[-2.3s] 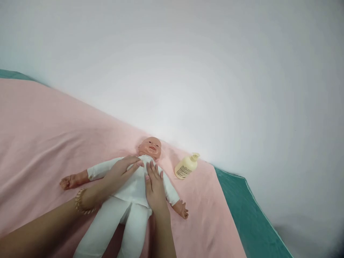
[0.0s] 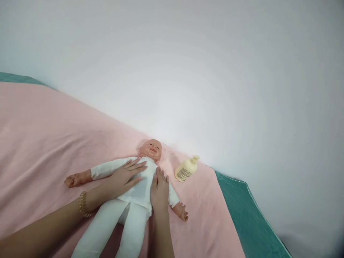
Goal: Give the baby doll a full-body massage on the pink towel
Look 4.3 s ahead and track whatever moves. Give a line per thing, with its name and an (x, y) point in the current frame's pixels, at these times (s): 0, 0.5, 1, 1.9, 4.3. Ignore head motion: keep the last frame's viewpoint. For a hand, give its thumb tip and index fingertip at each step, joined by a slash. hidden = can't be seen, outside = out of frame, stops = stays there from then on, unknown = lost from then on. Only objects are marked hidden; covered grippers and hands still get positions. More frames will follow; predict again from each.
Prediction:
left hand: (142, 177)/(148, 168) (128, 167)/(135, 160) (129, 165)/(137, 159) (142, 192)/(152, 175) unknown
right hand: (156, 175)/(157, 167) (126, 193)/(119, 187) (146, 176)/(150, 164) (155, 175)/(156, 167) (177, 165)/(179, 159)

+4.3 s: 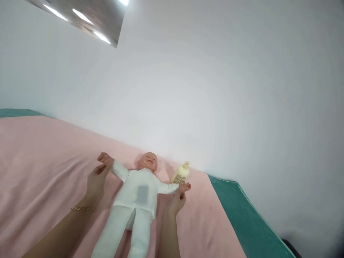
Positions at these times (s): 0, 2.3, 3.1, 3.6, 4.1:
right hand: (170, 169)/(172, 165) (183, 184)/(183, 179) (147, 196)/(148, 188) (184, 189)/(183, 186) (182, 184)/(182, 179)

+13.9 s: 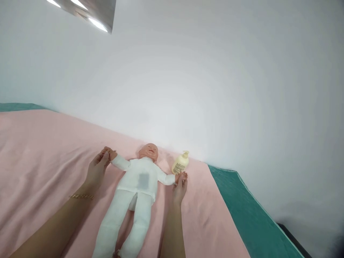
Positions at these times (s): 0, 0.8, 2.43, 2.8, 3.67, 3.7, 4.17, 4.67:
right hand: (182, 174)/(182, 172) (167, 156)/(165, 157) (163, 194)/(169, 185) (171, 164)/(170, 161) (167, 157)/(167, 154) (167, 157)/(167, 154) (167, 177)/(171, 169) (156, 204)/(164, 194)

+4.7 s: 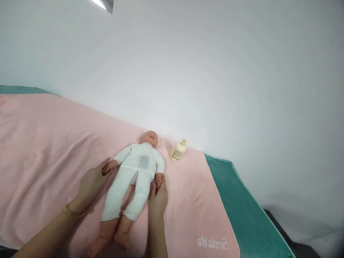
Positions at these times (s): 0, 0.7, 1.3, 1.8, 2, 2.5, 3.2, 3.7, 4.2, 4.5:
left hand: (115, 167)/(110, 159) (134, 135)/(132, 135) (138, 134)/(134, 142) (133, 135)/(131, 134) (127, 142)/(122, 139) (111, 163)/(109, 158) (126, 139)/(122, 137) (140, 133)/(137, 137) (137, 132)/(135, 132) (134, 133)/(132, 131)
right hand: (155, 182)/(162, 174) (168, 146)/(166, 143) (164, 142)/(161, 144) (166, 145)/(168, 143) (166, 154)/(170, 150) (157, 179)/(162, 172) (170, 153)/(170, 148) (165, 141)/(163, 141) (167, 142)/(165, 140) (168, 145)/(169, 142)

